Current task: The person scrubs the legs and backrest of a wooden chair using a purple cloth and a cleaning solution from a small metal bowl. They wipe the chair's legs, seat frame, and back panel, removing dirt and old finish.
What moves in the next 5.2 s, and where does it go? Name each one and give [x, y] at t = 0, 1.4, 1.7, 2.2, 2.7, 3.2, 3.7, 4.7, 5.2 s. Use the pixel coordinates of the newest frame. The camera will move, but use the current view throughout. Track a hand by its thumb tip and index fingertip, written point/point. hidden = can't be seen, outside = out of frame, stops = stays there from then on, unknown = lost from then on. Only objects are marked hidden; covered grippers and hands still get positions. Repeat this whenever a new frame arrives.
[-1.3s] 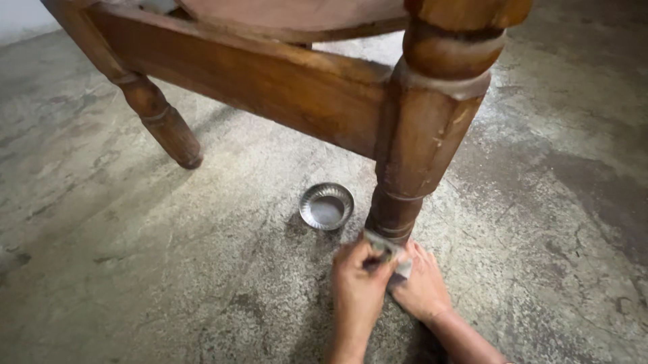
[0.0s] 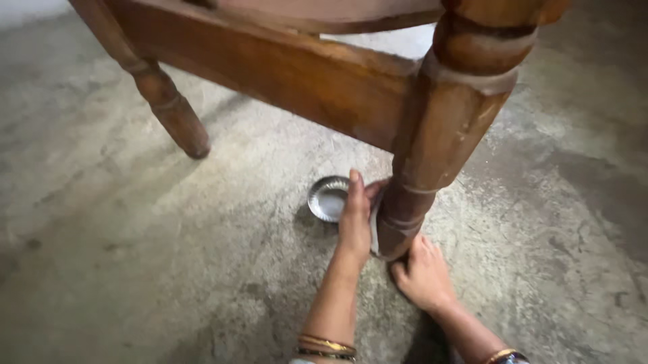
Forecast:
purple and grey cloth: [375, 229] [437, 221] [422, 234] [421, 233] [422, 229] [410, 261] [419, 241] [407, 246] [418, 251]
left hand: [351, 181]/[393, 186] [421, 256]/[379, 226] [423, 254]/[381, 225] [412, 252]/[372, 226] [393, 251]/[371, 227] [391, 258]/[373, 235] [400, 253]/[380, 228] [400, 262]/[364, 233] [404, 266]/[367, 231]
right hand: [398, 260]/[404, 238] [451, 213]/[429, 202] [425, 209]/[411, 209] [413, 196]/[401, 201] [431, 239]/[423, 219] [391, 266]/[390, 246] [397, 268]/[406, 239] [407, 211]/[391, 216] [427, 213]/[410, 215]

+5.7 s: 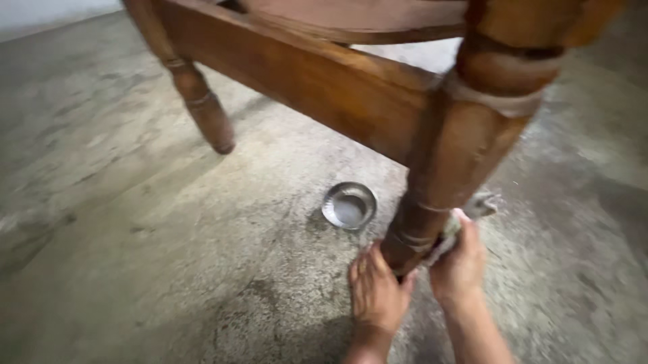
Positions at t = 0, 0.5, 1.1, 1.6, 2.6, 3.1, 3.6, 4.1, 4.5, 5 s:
purple and grey cloth: [458, 224] [408, 274] [430, 280] [480, 200] [447, 222] [549, 123] [230, 191] [417, 210] [403, 176] [420, 82]
left hand: [404, 278]/[370, 244] [383, 263]/[373, 239] [392, 270]/[375, 244] [409, 275]/[371, 243] [412, 265]/[372, 227] [284, 181]/[288, 153] [221, 157]/[254, 132] [428, 221]/[385, 154] [471, 186]/[390, 129] [545, 94]/[459, 56]
right hand: [448, 231]/[445, 224] [433, 252]/[412, 257] [388, 287]/[396, 273] [471, 219]/[457, 221] [469, 194]/[448, 187] [427, 174]/[410, 163] [411, 272]/[380, 200] [560, 237]/[548, 196] outside outside

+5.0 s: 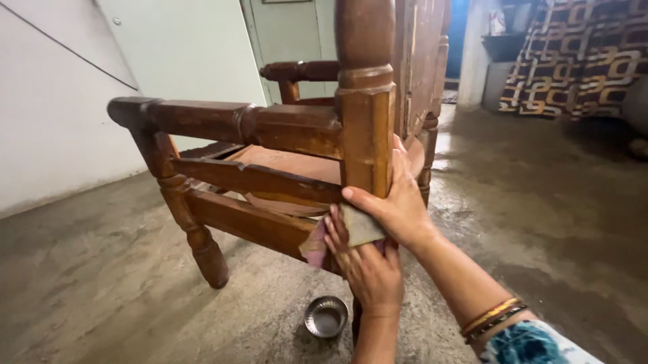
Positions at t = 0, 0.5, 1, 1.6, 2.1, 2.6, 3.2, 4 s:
purple and grey cloth: [346, 233] [344, 246] [342, 245] [323, 252] [325, 243] [318, 255] [337, 263] [358, 272]
wooden armchair: [309, 167] [309, 167] [309, 167] [309, 167] [309, 167] [314, 170] [268, 152] [272, 153]
left hand: [394, 232]/[358, 224] [392, 248]/[339, 228] [392, 247]/[341, 223] [396, 234]/[345, 216] [395, 229]/[361, 209] [392, 247]/[361, 222] [148, 251]/[167, 240] [321, 241]/[302, 197]
right hand: [346, 195]/[379, 134] [350, 200]/[387, 142] [345, 197]/[381, 137] [431, 144]/[402, 143] [473, 7]/[409, 19] [342, 118]/[362, 107] [68, 175]/[142, 117] [373, 256]/[374, 254]

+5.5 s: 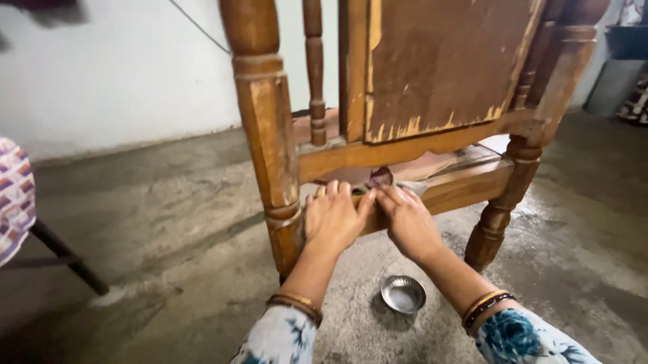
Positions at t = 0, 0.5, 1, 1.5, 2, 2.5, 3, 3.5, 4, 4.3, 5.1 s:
purple and grey cloth: [387, 184] [398, 181] [490, 150] [494, 157] [402, 181] [503, 153] [358, 195] [454, 173] [409, 181] [392, 184] [310, 256]
left hand: [374, 192]/[347, 192] [382, 191]/[355, 192] [380, 175]/[348, 187] [380, 176]/[352, 176] [371, 172]/[352, 179] [349, 176]/[326, 172] [334, 167]/[323, 182] [349, 172]/[340, 180] [237, 204]/[238, 192] [245, 197]/[268, 194] [244, 188]/[267, 186]
right hand: [394, 214]/[379, 192] [408, 213]/[392, 192] [491, 174]/[483, 158] [501, 179]/[489, 157] [389, 204]/[383, 190] [492, 180]/[488, 167] [344, 227]/[337, 216] [435, 186]/[429, 182] [397, 189]/[400, 180] [390, 184]/[390, 184] [318, 225]/[316, 214]

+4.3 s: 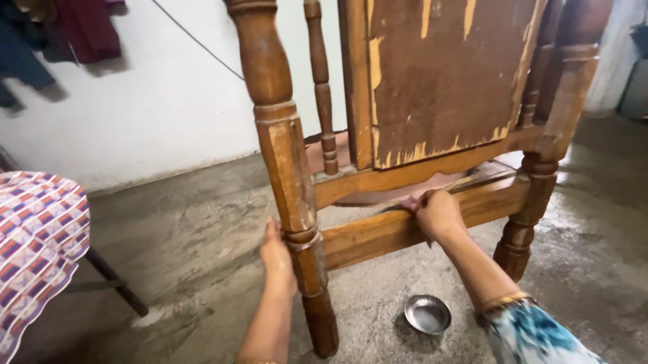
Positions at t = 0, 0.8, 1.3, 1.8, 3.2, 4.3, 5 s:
purple and grey cloth: [413, 204] [332, 281] [329, 236] [317, 217] outside outside [332, 47]
left hand: [269, 221]/[291, 217] [268, 213]/[290, 210] [240, 145]/[260, 147] [271, 178]/[270, 162] outside/[296, 3] outside [314, 24]/[297, 9]
right hand: [411, 205]/[411, 204] [339, 249]/[337, 239] [311, 228]/[306, 220] [314, 214]/[315, 201] [448, 109]/[442, 96] outside outside/[391, 11]

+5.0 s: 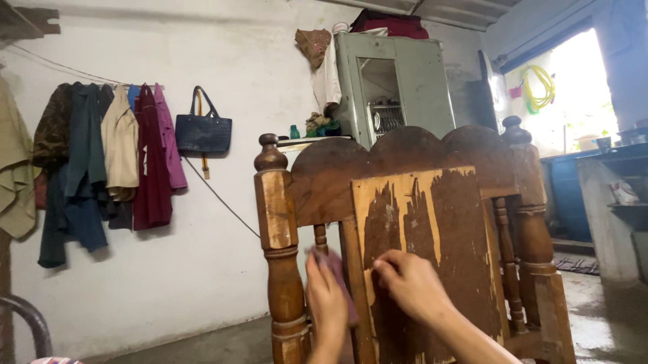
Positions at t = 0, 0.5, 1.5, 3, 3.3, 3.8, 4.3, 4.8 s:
purple and grey cloth: [336, 278] [327, 291] [334, 231] [306, 250] [321, 333] [307, 263] [314, 272] outside
wooden armchair: [410, 278] [410, 278] [410, 278] [410, 278] [400, 296] [404, 305] [399, 310] [411, 326]
left hand: [323, 264]/[311, 250] [324, 288]/[317, 281] [311, 240]/[333, 238] [285, 287]/[306, 271] [291, 260]/[257, 240] [299, 271]/[278, 275] [298, 271]/[275, 270] [299, 275]/[281, 277]
right hand: [375, 259]/[378, 263] [354, 272]/[358, 286] [330, 237]/[327, 234] [319, 252]/[306, 241] [335, 342]/[322, 324] [317, 268]/[309, 259] [324, 274]/[317, 269] outside

